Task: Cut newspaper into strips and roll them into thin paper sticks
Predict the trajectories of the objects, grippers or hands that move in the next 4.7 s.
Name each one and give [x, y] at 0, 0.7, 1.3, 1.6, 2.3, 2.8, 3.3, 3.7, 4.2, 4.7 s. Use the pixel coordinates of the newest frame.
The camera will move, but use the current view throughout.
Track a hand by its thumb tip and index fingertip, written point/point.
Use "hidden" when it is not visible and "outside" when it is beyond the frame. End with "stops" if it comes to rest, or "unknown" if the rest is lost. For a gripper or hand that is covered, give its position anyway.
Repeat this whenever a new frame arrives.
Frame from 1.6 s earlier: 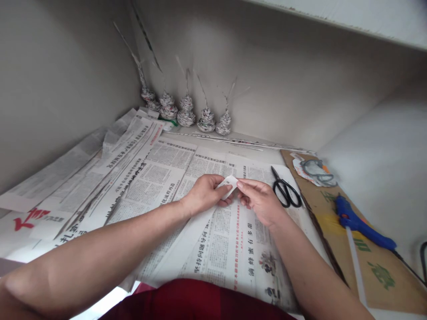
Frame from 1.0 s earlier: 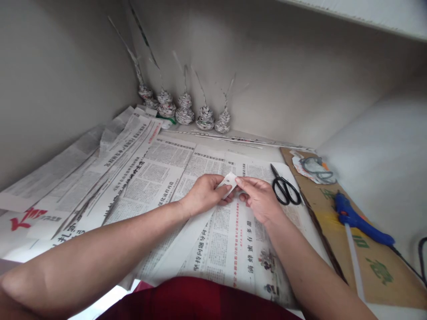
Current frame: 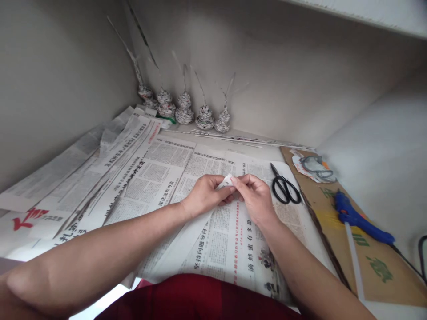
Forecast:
newspaper strip rolled into a thin stick: [228, 181] [229, 182] [229, 183] [231, 188] [231, 188] [232, 191] [232, 192] [232, 194] stops
left hand: [237, 187]/[234, 195] [237, 189]/[236, 196] [239, 191]/[238, 199] [241, 194]/[241, 203] [241, 196]/[241, 206] [242, 198]/[242, 208] [243, 199]/[242, 209] [243, 200]/[243, 212] [245, 203]/[247, 210] [245, 204]/[246, 212]
right hand: [234, 178]/[237, 186] [233, 181]/[232, 184] [234, 180]/[232, 182] [235, 181]/[236, 185] [232, 184]/[237, 189] [233, 184]/[237, 189] [234, 184]/[237, 190] [241, 177]/[241, 178] [248, 172]/[241, 180] [244, 176]/[241, 178]

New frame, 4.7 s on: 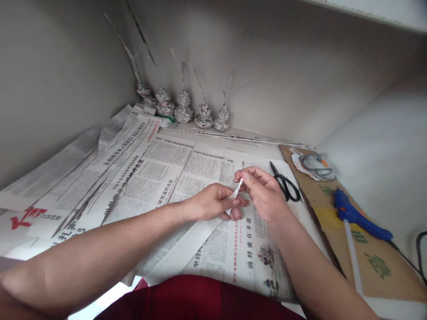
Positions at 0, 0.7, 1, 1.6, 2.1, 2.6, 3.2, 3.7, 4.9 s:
left hand: [244, 202]/[246, 210] [244, 199]/[244, 209] [245, 199]/[244, 209] [244, 200]/[243, 209] [245, 203]/[243, 213] [246, 203]/[243, 214] [245, 203]/[242, 215] [247, 207]/[243, 218] [247, 209]/[241, 220]
right hand: [244, 174]/[240, 176] [234, 182]/[236, 188] [234, 183]/[232, 187] [235, 181]/[233, 185] [240, 177]/[241, 183] [238, 179]/[237, 184] [239, 179]/[238, 183] [242, 175]/[244, 181] [242, 177]/[241, 181]

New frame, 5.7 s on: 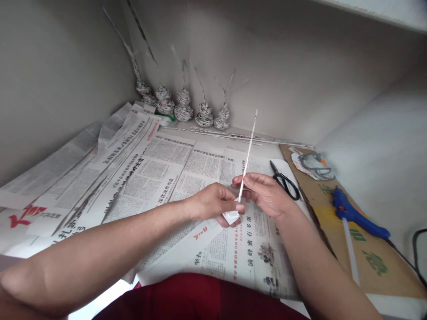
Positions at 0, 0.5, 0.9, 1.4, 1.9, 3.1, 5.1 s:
newspaper strip rolled into a thin stick: [240, 196] [228, 180] [226, 174] [223, 172] [221, 171] [227, 177] [233, 183]
left hand: [248, 210]/[243, 221] [239, 178]/[238, 186] [235, 172]/[234, 182] [232, 172]/[223, 174] [231, 172]/[220, 176] [235, 186]/[225, 185] [245, 199]/[240, 205]
right hand: [243, 177]/[238, 181] [238, 177]/[237, 185] [229, 185]/[232, 187] [226, 185]/[235, 191] [227, 186]/[228, 190] [236, 180]/[237, 188] [307, 165]/[308, 166]

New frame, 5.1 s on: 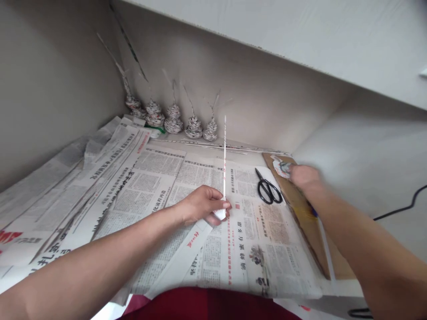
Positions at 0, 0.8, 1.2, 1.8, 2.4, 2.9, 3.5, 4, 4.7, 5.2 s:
left hand: [235, 206]/[231, 211] [236, 214]/[232, 217] [235, 215]/[231, 218] [235, 212]/[232, 217] [235, 216]/[233, 221] [235, 216]/[234, 220] [235, 212]/[233, 217] [234, 212]/[233, 215] [236, 213]/[233, 218] [237, 215]/[234, 222]
right hand: [287, 171]/[287, 172] [228, 174]/[221, 177] [227, 176]/[223, 180] [229, 177]/[225, 179] [226, 180]/[226, 182] [226, 180]/[226, 181] [240, 167]/[239, 180] unknown

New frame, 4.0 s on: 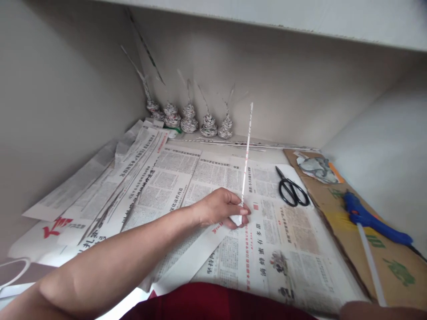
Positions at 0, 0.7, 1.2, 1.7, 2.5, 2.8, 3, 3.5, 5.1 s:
left hand: [253, 213]/[252, 216] [255, 214]/[252, 219] [256, 216]/[253, 223] [255, 215]/[253, 221] [255, 216]/[254, 224] [255, 217]/[253, 225] [255, 218]/[254, 225] [255, 219]/[254, 227] [256, 213]/[253, 220]

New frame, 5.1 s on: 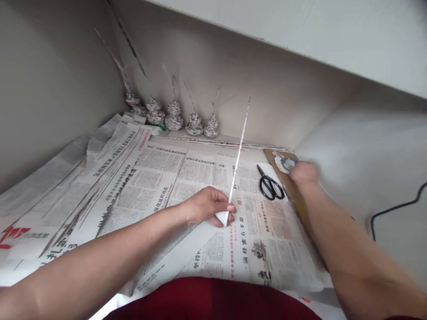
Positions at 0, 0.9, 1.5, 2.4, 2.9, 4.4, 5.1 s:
newspaper strip rolled into a thin stick: [233, 183] [230, 188] [234, 185] [236, 183] [236, 183] [237, 178] [241, 172]
left hand: [238, 207]/[235, 214] [238, 210]/[235, 215] [238, 213]/[236, 219] [238, 215]/[236, 219] stops

